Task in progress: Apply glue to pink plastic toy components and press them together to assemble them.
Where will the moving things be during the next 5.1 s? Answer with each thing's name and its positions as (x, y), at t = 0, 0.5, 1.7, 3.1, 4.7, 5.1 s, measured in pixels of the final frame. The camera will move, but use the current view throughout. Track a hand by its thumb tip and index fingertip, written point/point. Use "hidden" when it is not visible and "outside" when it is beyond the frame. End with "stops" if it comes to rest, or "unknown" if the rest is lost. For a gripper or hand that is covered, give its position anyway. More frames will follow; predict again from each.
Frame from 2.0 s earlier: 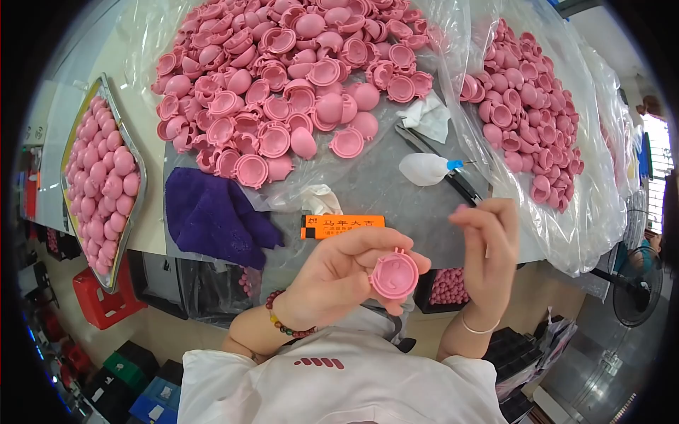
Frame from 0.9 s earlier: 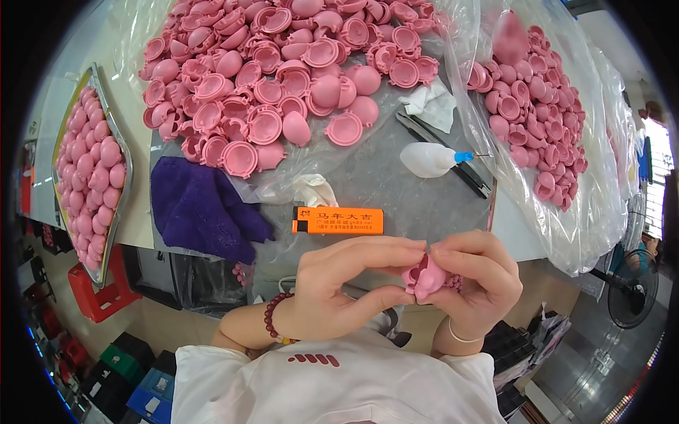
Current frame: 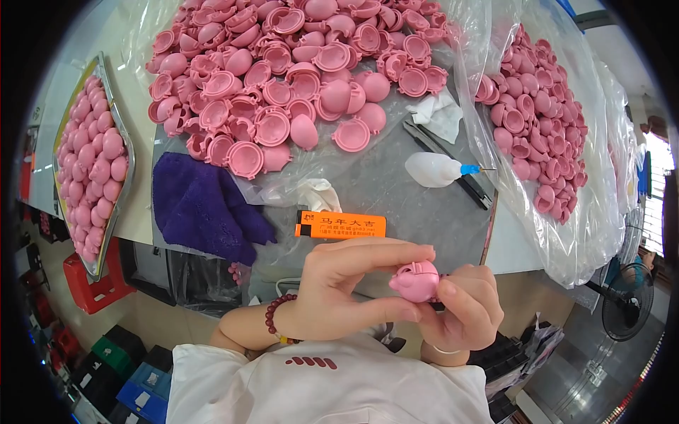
crumpled white tissue: (318, 196) (318, 196) (318, 196) (322, 255) (360, 234) (395, 171)
pink rimmed toy half-shell: (422, 276) (390, 279) (230, 285) (308, 257) (324, 280) (307, 281)
pink domed toy half-shell: (415, 284) (393, 288) (236, 290) (309, 260) (327, 285) (311, 287)
left hand: (410, 325)/(424, 249) (383, 317)/(409, 259) (234, 338)/(239, 248) (322, 281)/(302, 229) (316, 322)/(326, 257) (294, 312)/(306, 252)
right hand: (407, 295)/(433, 283) (434, 270)/(466, 244) (450, 231)/(491, 215) (346, 265)/(358, 276) (369, 273)/(377, 289) (393, 262)/(390, 248)

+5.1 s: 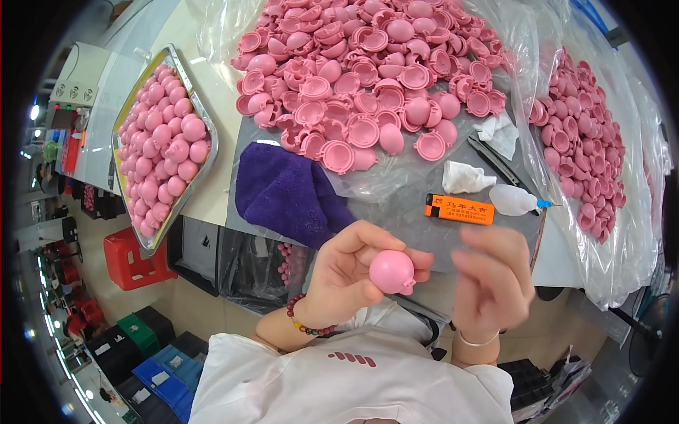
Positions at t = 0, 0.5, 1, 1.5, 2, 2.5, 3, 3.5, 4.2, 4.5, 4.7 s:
pink rimmed toy half-shell: (389, 268) (248, 181) (147, 191) hidden hidden hidden hidden hidden hidden hidden hidden
pink domed toy half-shell: (393, 273) (253, 183) (147, 193) hidden hidden hidden hidden hidden hidden hidden hidden
left hand: (376, 293)/(389, 244) (258, 212)/(230, 167) (156, 165)/(140, 154) outside outside (289, 390)/(293, 387) (279, 334)/(280, 330) (373, 310)/(362, 303) outside outside outside
right hand: (460, 260)/(461, 244) (489, 393)/(482, 371) outside outside outside (422, 409)/(415, 396) (441, 379)/(442, 370) outside outside outside outside

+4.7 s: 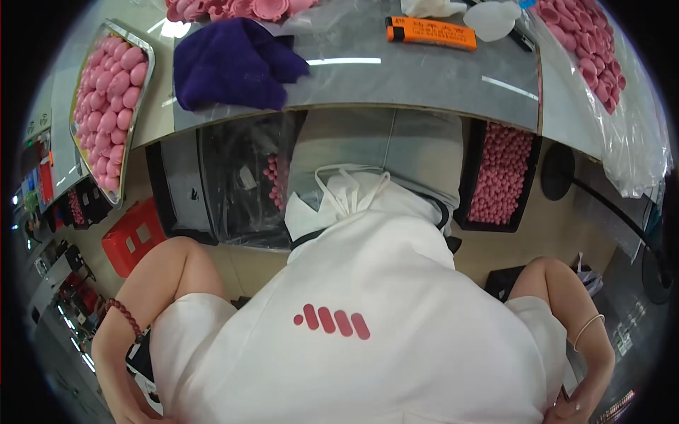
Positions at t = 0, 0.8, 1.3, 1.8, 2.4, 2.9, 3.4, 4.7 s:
white glue bottle with blue nozzle: (494, 19) (494, 19) (494, 19) (494, 19) (571, 58) (516, 92) (528, 96) (569, 123)
pink rimmed toy half-shell: outside outside outside outside outside (441, 97) (423, 100) (434, 122)
left hand: (173, 422)/(175, 421) (332, 216)/(324, 217) (320, 224)/(319, 209) (353, 11)/outside outside (432, 109)/(438, 90) (414, 139)/(414, 66) (429, 180)/(413, 101)
right hand: (554, 422)/(557, 418) (423, 219)/(427, 216) (531, 194)/(534, 190) (499, 55)/(529, 29) (557, 66)/(549, 48) (527, 157)/(474, 103) (571, 141)/(505, 80) (570, 267)/(523, 115)

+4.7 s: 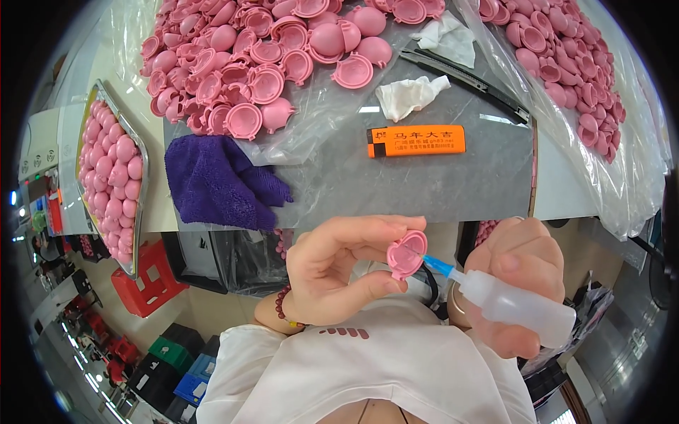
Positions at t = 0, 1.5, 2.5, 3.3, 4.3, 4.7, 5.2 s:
white glue bottle with blue nozzle: (513, 306) (489, 124) (489, 124) (539, 158) (519, 126) stops
crumpled white tissue: (408, 96) (408, 96) (408, 96) (408, 96) (408, 96) (401, 88) (368, 249)
pink rimmed toy half-shell: (407, 253) (392, 251) (416, 244) (351, 238) (359, 244) (348, 238) (372, 212)
pink domed toy half-shell: hidden (545, 92) (416, 256) (356, 248) (364, 256) (352, 248) (376, 218)
left hand: (403, 301)/(389, 230) (378, 279)/(370, 206) (420, 290)/(421, 222) (309, 276)/(384, 215) (388, 295)/(358, 220) (380, 282)/(346, 216) (365, 228)/(351, 200)
right hand: (506, 387)/(488, 257) (557, 110)/(559, 86) (412, 265)/(435, 259) (519, 152)/(527, 127) (526, 148)/(555, 146) (425, 116)/(422, 87) (384, 251)/(377, 253)

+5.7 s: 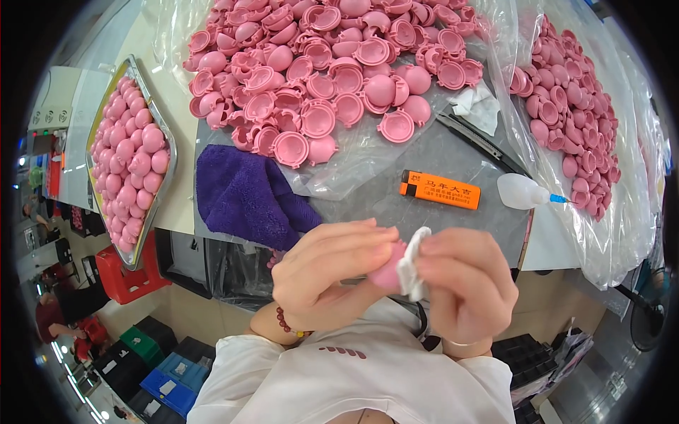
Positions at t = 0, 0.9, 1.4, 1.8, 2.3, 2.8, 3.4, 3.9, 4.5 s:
white glue bottle with blue nozzle: (524, 192) (524, 192) (546, 230) (543, 252) (541, 264) (467, 318) (533, 332) (521, 339) (521, 324)
crumpled white tissue: (413, 265) (454, 146) stops
pink rimmed toy half-shell: (389, 263) (224, 170) hidden hidden hidden hidden hidden hidden hidden
pink domed toy half-shell: (388, 271) (227, 174) hidden hidden hidden hidden hidden hidden hidden
pink rimmed toy half-shell: hidden hidden hidden hidden (289, 139) (422, 290) (427, 273) (430, 277) (423, 277)
left hand: (394, 272)/(387, 245) (233, 183)/(198, 161) (183, 135)/(164, 114) (275, 137)/(272, 118) (299, 156)/(288, 117) (420, 322)/(436, 272) (413, 299)/(414, 237) (418, 317)/(422, 248) (419, 315)/(422, 256)
right hand: (417, 275)/(416, 278) (536, 226)/(571, 214) (543, 221)/(542, 198) (536, 251)/(536, 220) (536, 264)/(538, 230) (473, 363)/(464, 280) (514, 391)/(521, 297) (506, 404)/(505, 300) (511, 392)/(514, 278)

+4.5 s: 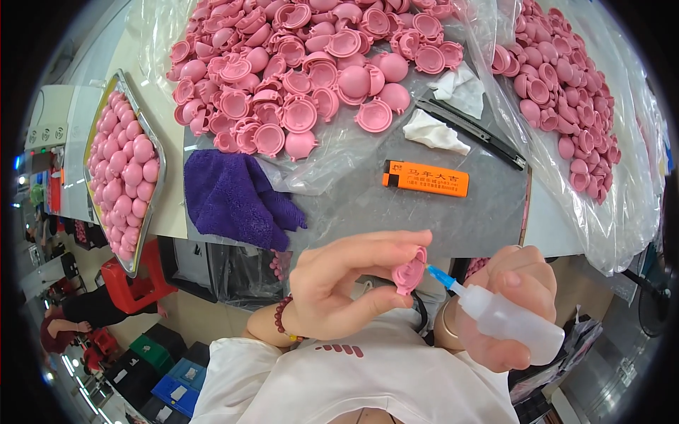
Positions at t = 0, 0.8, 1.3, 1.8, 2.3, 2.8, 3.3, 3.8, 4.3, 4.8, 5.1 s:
white glue bottle with blue nozzle: (509, 322) (507, 171) (507, 171) (507, 171) (507, 171) (507, 171) (507, 171) (507, 171) (507, 171) (505, 173) (515, 194)
pink rimmed toy half-shell: (410, 271) (410, 292) (416, 276) (409, 271) (421, 264) (434, 276) (456, 300) (454, 308) (445, 290) (366, 297) (91, 177)
pink domed toy half-shell: hidden hidden (580, 169) (486, 223) (481, 230) (446, 277) (459, 295) (456, 303) (445, 298) (368, 305) (93, 176)
left hand: (409, 311)/(405, 250) (387, 297)/(422, 253) (410, 311)/(413, 249) (399, 322)/(399, 233) (417, 309)/(414, 237) (424, 304)/(439, 252) (438, 330)/(446, 253) (442, 323)/(464, 262) (441, 331)/(458, 255) (367, 335)/(371, 262) (101, 167)/(88, 161)
right hand: (507, 394)/(504, 270) (559, 183)/(590, 165) (577, 175)/(588, 162) (497, 246)/(505, 217) (474, 249)/(492, 222) (430, 286)/(456, 267) (429, 309)/(451, 283) (428, 316)/(445, 295) (479, 333)/(497, 243) (498, 188)/(510, 165) (513, 200)/(518, 178)

